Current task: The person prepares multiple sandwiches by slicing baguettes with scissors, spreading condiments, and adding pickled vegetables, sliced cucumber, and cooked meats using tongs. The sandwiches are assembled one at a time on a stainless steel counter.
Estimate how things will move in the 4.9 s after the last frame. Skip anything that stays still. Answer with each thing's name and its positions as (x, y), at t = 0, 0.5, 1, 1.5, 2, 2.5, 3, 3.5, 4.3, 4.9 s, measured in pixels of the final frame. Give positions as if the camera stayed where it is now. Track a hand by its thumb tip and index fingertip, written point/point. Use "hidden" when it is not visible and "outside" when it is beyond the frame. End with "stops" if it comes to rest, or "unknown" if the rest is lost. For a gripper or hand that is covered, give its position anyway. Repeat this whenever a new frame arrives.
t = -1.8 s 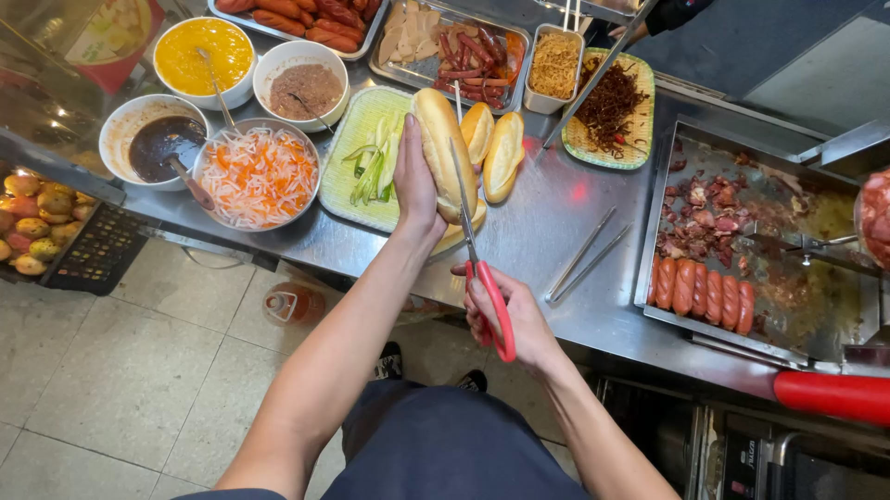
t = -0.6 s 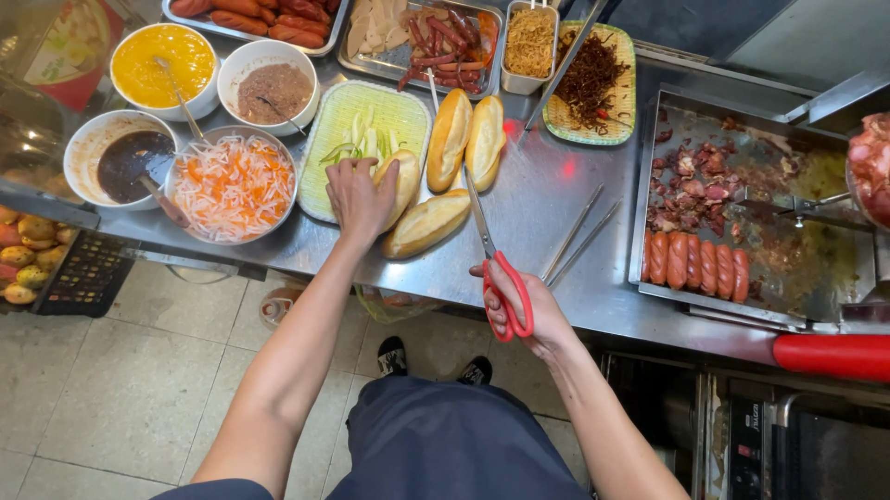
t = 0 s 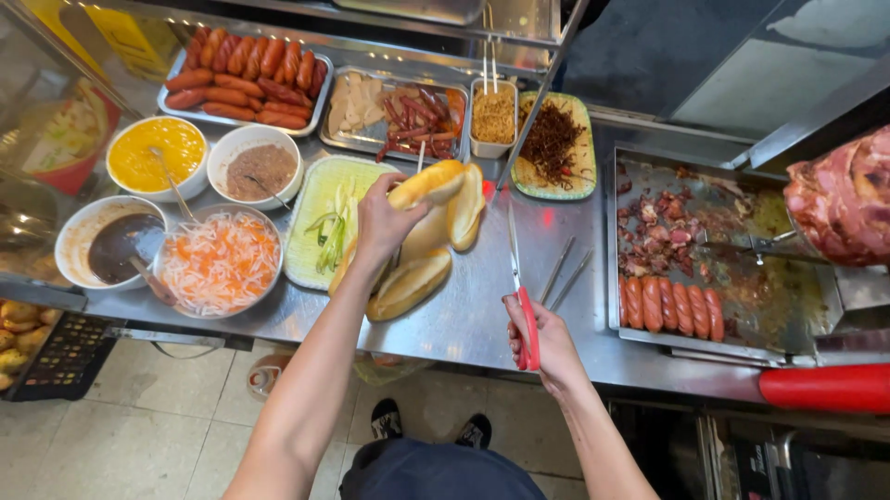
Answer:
red-handled scissors: (520, 294) (433, 246) (437, 344) (438, 334) (434, 311) (444, 290) (467, 292) (529, 307) (481, 269) (470, 321)
small baguette: (428, 185) (392, 218) (350, 195) (346, 189) (387, 200) (415, 210) (423, 224) (453, 245) stops
small baguette: (467, 208) (467, 208) (467, 208) (467, 208) (467, 208) (467, 208) (467, 208) (473, 191) (454, 216) (418, 186)
left hand: (431, 200)/(407, 172) (373, 206)/(389, 193) (317, 170)/(344, 159) (312, 165)/(342, 153) (355, 178)/(384, 169) (392, 193)/(399, 175) (418, 200)/(403, 186) (478, 216)/(444, 201) (425, 195)/(446, 193) (393, 168)/(395, 155)
right hand: (508, 300)/(501, 308) (412, 279)/(436, 240) (446, 358)/(421, 355) (447, 349)/(422, 352) (427, 324)/(414, 322) (441, 298)/(424, 303) (468, 295)/(445, 307) (525, 313)/(503, 319) (460, 285)/(487, 257) (475, 328)/(447, 331)

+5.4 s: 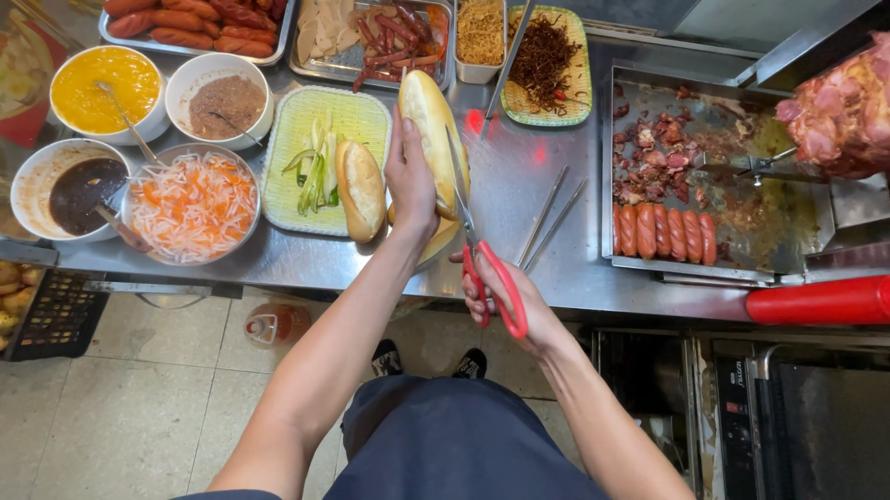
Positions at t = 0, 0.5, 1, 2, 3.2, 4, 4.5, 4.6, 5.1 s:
red-handled scissors: (474, 246) (489, 232) (500, 253) (498, 228) stops
small baguette: (432, 139) (452, 162) (429, 176) outside (566, 280) (200, 249) (111, 164) (77, 156) outside
left hand: (408, 124)/(400, 104) (434, 146)/(420, 115) (412, 153)/(412, 138) outside (568, 281)/(561, 244) (135, 267)/(109, 229) (95, 211)/(30, 129) (55, 210)/outside (13, 208)/outside
right hand: (480, 252)/(451, 257) (498, 233)/(464, 242) (486, 272)/(518, 263) (748, 430)/(740, 418) (618, 323)/(621, 294) (235, 246)/(236, 183) (124, 189)/(98, 93) (95, 179)/(82, 85) (12, 191)/(1, 95)

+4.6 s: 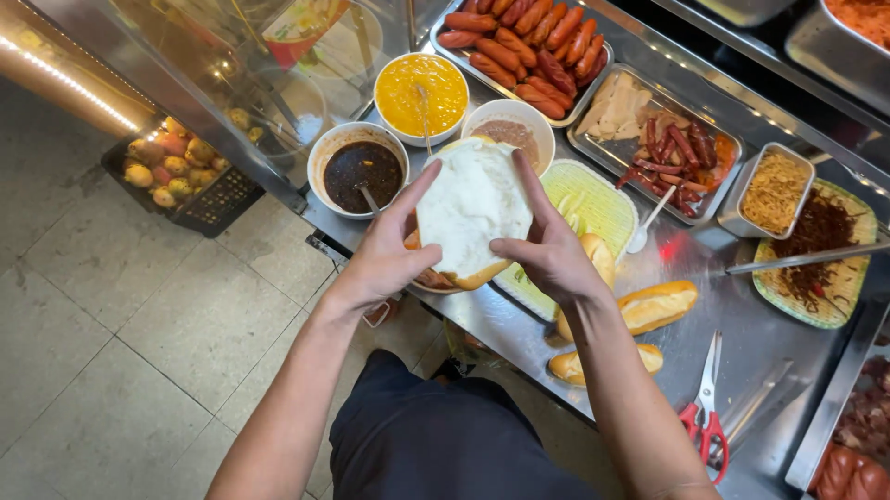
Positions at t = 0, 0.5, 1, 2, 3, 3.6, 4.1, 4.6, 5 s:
small baguette: (471, 211) (380, 162) (321, 140) (323, 151) (348, 103) (367, 118) (405, 131) stops
long metal butter spoon: (424, 122) (424, 122) (424, 122) (442, 135) (409, 201) (411, 105) stops
metal pâté spoon: (520, 188) (520, 188) (520, 188) (520, 188) (520, 188) (493, 162) (521, 174) (507, 200) (508, 194)
left hand: (439, 255)/(437, 166) (387, 217)/(361, 155) (339, 205)/(292, 131) (349, 206)/(292, 129) (361, 177)/(317, 90) (376, 181)/(341, 103) (409, 190)/(380, 109) (411, 195)/(381, 114) (412, 198)/(381, 115)
right hand: (492, 253)/(513, 155) (390, 198)/(427, 116) (427, 151)/(435, 119) (465, 126)/(453, 127) (414, 223)/(401, 205) (462, 164)/(482, 133) (519, 164)/(521, 154) (513, 199)/(512, 191) (518, 193)/(516, 187)

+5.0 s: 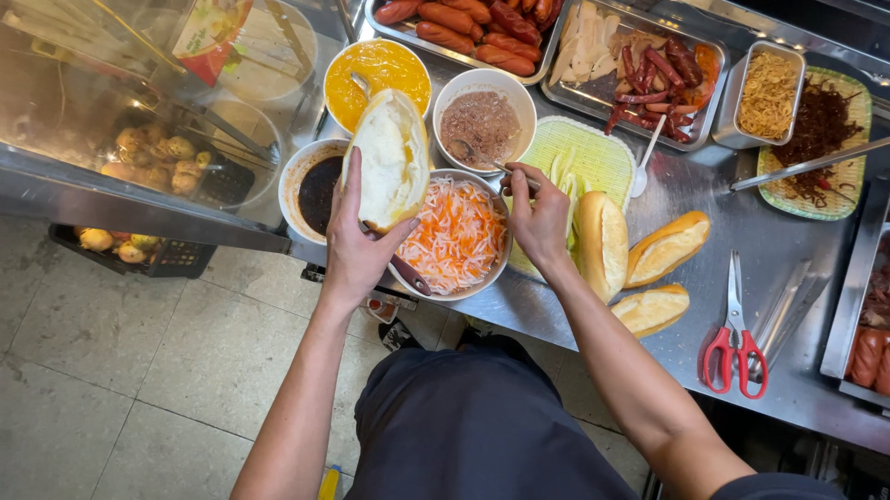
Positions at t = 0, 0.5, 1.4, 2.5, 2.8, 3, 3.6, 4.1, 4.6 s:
small baguette: (387, 158) (420, 149) (426, 144) outside (869, 369) (859, 341) (767, 281) (776, 284) (659, 193)
metal pâté spoon: (495, 164) (509, 140) (529, 103) (487, 137) stops
red squeeze bottle: hidden hidden hidden outside outside outside outside outside (818, 303)
left hand: (414, 223)/(352, 145) (444, 213)/(385, 124) (450, 224)/(398, 135) outside outside outside (786, 365)/(802, 288) (796, 367)/(808, 283) (710, 269)/(683, 185)
right hand: (518, 174)/(511, 165) (550, 162)/(537, 151) (574, 141)/(563, 125) outside outside outside outside outside outside/(869, 314)

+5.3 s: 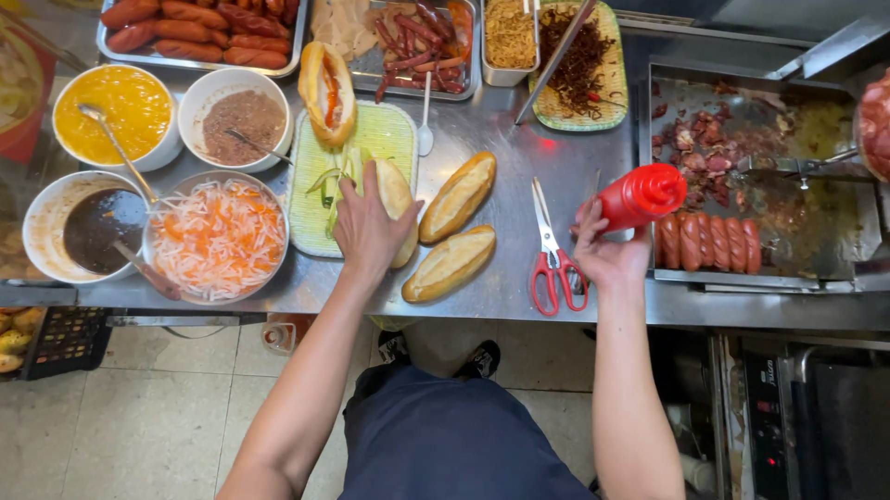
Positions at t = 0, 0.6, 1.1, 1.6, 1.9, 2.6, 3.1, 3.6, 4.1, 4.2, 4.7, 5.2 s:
small baguette: (394, 208) (410, 205) (401, 212) (351, 190) (321, 187) (164, 215) (15, 244) (49, 233) (45, 237) (44, 237) (51, 227) (34, 180)
long metal butter spoon: (118, 147) (118, 147) (118, 147) (118, 147) (118, 147) (118, 147) (106, 152) (116, 133) (135, 154) (136, 153) (125, 143) (66, 238)
red squeeze bottle: (636, 197) (609, 145) (601, 155) stops
left hand: (418, 208)/(369, 159) (395, 207)/(385, 191) (384, 256)/(365, 195) (323, 233)/(316, 188) (303, 222)/(269, 169) (150, 259)/(120, 228) (9, 278)/outside (48, 267)/outside (55, 273)/outside (55, 274)/outside (70, 265)/outside (60, 238)/outside
right hand: (645, 202)/(577, 225) (602, 164)/(577, 149) (409, 228)/(431, 151) (359, 197)/(348, 153) (321, 201)/(305, 119) (157, 227)/(130, 144) (63, 182)/(73, 158) (80, 142)/(79, 128) (104, 154)/(108, 149) (114, 145)/(119, 145) (119, 127)/(118, 132) (99, 237)/(76, 229)

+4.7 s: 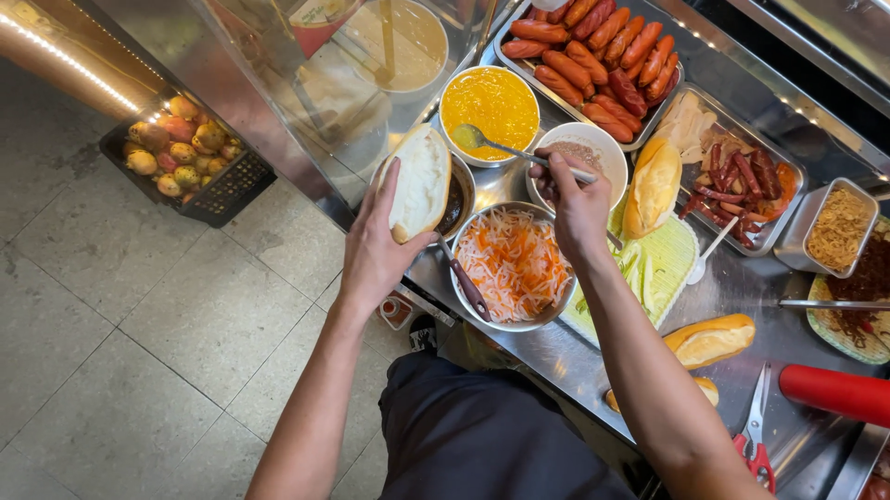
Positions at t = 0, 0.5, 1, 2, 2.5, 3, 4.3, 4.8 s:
small baguette: (416, 182) (447, 146) (449, 145) (498, 160) (497, 167) (510, 171) (575, 179) (815, 333)
long metal butter spoon: (517, 153) (491, 239) (491, 209) (499, 106) stops
metal pâté spoon: (612, 237) (612, 237) (612, 237) (593, 185) (594, 211) (637, 210) (696, 205) outside
red squeeze bottle: (837, 393) (837, 393) (837, 393) (837, 393) (837, 393) (837, 393) (837, 393) outside
left hand: (437, 238)/(391, 155) (448, 213)/(428, 123) (452, 217)/(433, 126) (498, 221)/(479, 131) (498, 228)/(477, 136) (510, 235)/(494, 136) (553, 253)/(549, 145) (765, 399)/(807, 297)
right hand: (553, 155)/(537, 150) (525, 261)/(515, 244) (515, 234)/(504, 213) (592, 198)/(592, 187) (588, 225)/(582, 215) (645, 223)/(626, 214) (607, 213)/(602, 199) outside/(862, 408)

